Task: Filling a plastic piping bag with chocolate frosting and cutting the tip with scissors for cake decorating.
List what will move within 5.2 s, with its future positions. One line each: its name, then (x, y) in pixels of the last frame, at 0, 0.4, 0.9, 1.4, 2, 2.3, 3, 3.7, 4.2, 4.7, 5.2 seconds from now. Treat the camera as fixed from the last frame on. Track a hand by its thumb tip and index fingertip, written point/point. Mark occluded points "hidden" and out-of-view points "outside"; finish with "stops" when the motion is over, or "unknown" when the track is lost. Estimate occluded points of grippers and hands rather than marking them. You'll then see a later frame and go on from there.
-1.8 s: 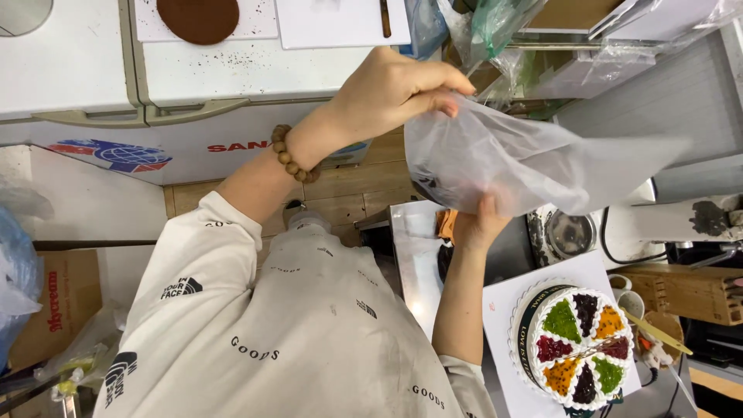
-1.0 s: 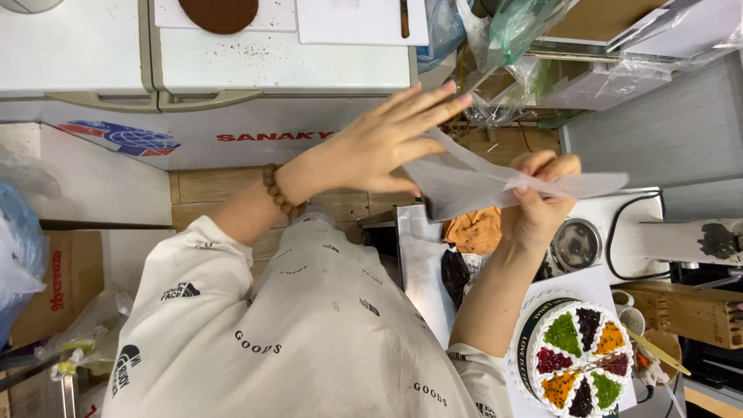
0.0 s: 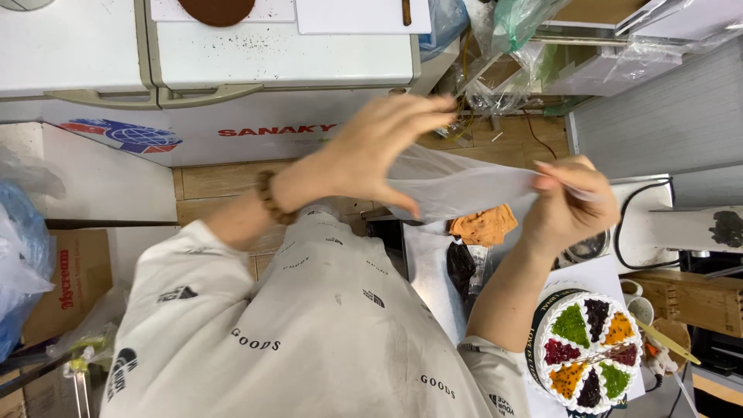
clear piping bag with chocolate frosting: (464, 186) (488, 184) (488, 173) (509, 197) (482, 211) (454, 200) (464, 214) (403, 221) (401, 202) (410, 204) (414, 187)
left hand: (424, 215)/(448, 122) (480, 185)/(484, 169) (489, 135)/(486, 125) (470, 191)/(485, 146) (435, 236)/(438, 238) (427, 209)/(471, 190) (445, 167)/(457, 160) (395, 203)/(385, 210) (392, 213)/(371, 210) (398, 208)/(383, 196) (407, 190)/(394, 165)
right hand: (547, 175)/(554, 171) (455, 209)/(484, 160) (458, 176)/(457, 145) (535, 160)/(506, 192) (560, 172)/(520, 197) (444, 189)/(434, 196) (448, 205)/(447, 228) (414, 217)/(415, 211) (413, 198)/(421, 193) (424, 202)/(431, 204) (417, 188)/(414, 198)

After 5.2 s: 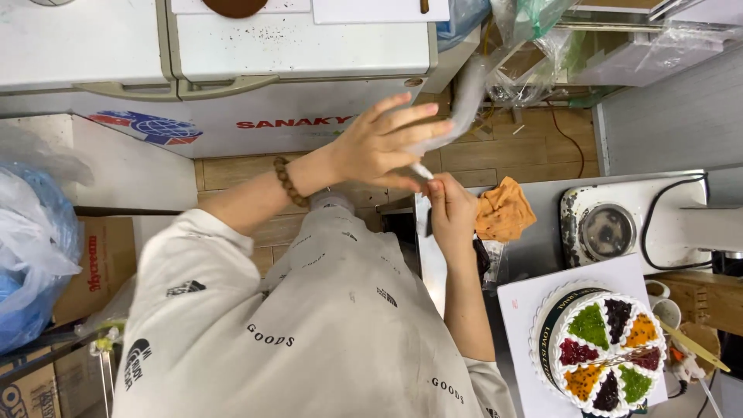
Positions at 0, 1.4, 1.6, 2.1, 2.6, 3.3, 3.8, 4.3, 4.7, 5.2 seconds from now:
clear piping bag with chocolate frosting: (427, 176) (363, 165) (340, 150) (362, 116) (364, 125) (363, 115) (362, 114) (345, 146) (342, 147) (338, 156)
left hand: (420, 180)/(407, 154) (383, 129)/(373, 134) (362, 119)/(356, 124) (349, 157)/(341, 144) (355, 143)/(354, 134) (349, 112)/(336, 96) (347, 108)/(358, 86) (344, 124)/(355, 112) (338, 116)/(329, 110) (329, 138)/(335, 126)
right hand: (431, 178)/(428, 189) (374, 175)/(380, 173) (354, 176)/(356, 168) (381, 127)/(388, 112) (375, 139)/(390, 127) (364, 127)/(396, 137) (351, 129)/(371, 135) (360, 139)/(374, 115) (358, 144)/(365, 120) (359, 145)/(365, 138)

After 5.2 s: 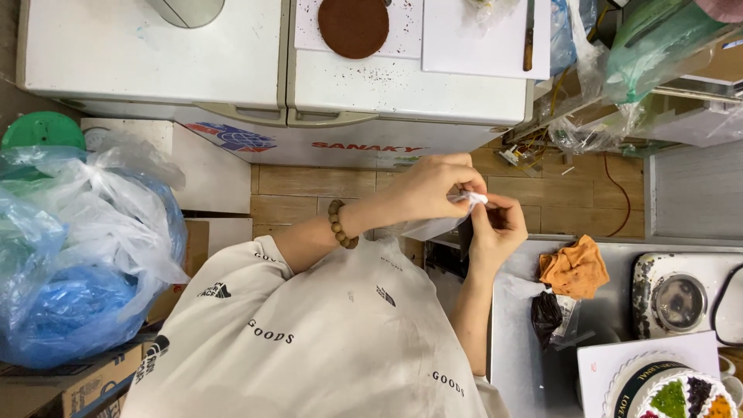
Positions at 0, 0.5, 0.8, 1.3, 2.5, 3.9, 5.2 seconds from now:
clear piping bag with chocolate frosting: (464, 215) (457, 216) (464, 223) (459, 222) (457, 236) (471, 192) (469, 216)
left hand: (470, 203)/(478, 193) (465, 190)/(462, 182) (462, 227)/(482, 199) (472, 195)/(465, 185) (473, 209)/(478, 204) (471, 191)/(474, 182) (488, 172)/(476, 183)
right hand: (478, 203)/(485, 198) (462, 208)/(477, 194) (484, 202)/(498, 197) (461, 217)/(483, 198) (470, 227)/(480, 225) (484, 171)/(467, 156) (466, 215)/(454, 222)

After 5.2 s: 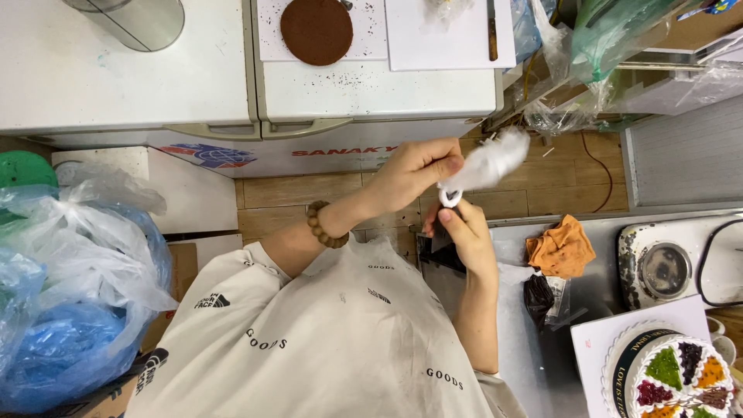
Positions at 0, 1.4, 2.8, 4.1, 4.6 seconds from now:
clear piping bag with chocolate frosting: (448, 209) (416, 229) (423, 314) (497, 263) (510, 318)
left hand: (461, 164)/(451, 176) (425, 254)/(423, 213) (436, 322)/(404, 329) (493, 271)/(515, 281) (516, 317)/(529, 308)
right hand: (445, 208)/(434, 216) (433, 241)/(426, 249) (451, 345)/(462, 336) (526, 263)/(491, 251) (553, 330)/(548, 298)

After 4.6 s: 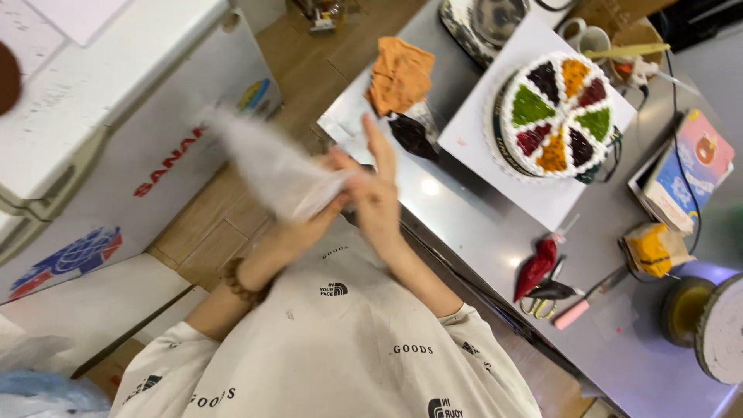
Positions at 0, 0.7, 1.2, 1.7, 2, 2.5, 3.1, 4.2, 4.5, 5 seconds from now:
clear piping bag with chocolate frosting: (325, 195) (405, 185) (414, 170) (388, 164) (408, 176) (402, 197) (424, 211) (494, 213) (521, 254) (533, 253)
gold-handled scissors: (541, 300) (542, 294) (573, 302) (517, 268) (465, 237) (443, 216) (453, 235) (477, 206) stops
small dark piping bag: (554, 290) (548, 291) (589, 291) (589, 256) stops
left hand: (333, 188)/(336, 170) (428, 174)/(436, 189) (430, 169)/(428, 148) (402, 154)/(416, 164) (422, 164)/(422, 184) (426, 191)/(416, 205) (446, 209)/(438, 216) (481, 229)/(485, 197) (503, 244)/(500, 242) (504, 262)/(503, 244)
right hand: (360, 174)/(346, 147) (533, 297)/(553, 300) (565, 305)/(619, 298) (656, 350)/(626, 282) (479, 265)/(453, 227) (442, 224)/(432, 231) (462, 221)/(439, 232) (580, 198)/(540, 220) (572, 280)/(541, 256) (636, 260)/(588, 272)

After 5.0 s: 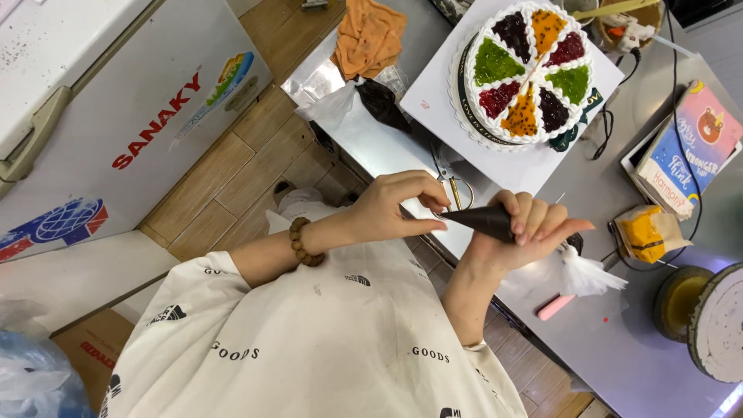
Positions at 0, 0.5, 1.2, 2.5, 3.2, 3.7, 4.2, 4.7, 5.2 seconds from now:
clear piping bag with chocolate frosting: (488, 222) (480, 228) (571, 238) (586, 218) stops
large wrinkled chocolate piping bag: (381, 103) (381, 103) (381, 103) (362, 93) (317, 81) outside outside outside outside
left hand: (442, 223)/(441, 203) (439, 216)/(440, 210) (389, 197)/(393, 200) (308, 165)/(321, 167) (318, 120)/(323, 120) (214, 47)/(199, 32) (138, 13)/(124, 4) (182, 24)/(187, 27) outside
right hand: (593, 228)/(540, 239) (576, 251)/(523, 255) (613, 255)/(593, 248) (367, 109)/(380, 81) (352, 71)/(329, 70) outside outside (353, 13)/(305, 53) (177, 22)/outside

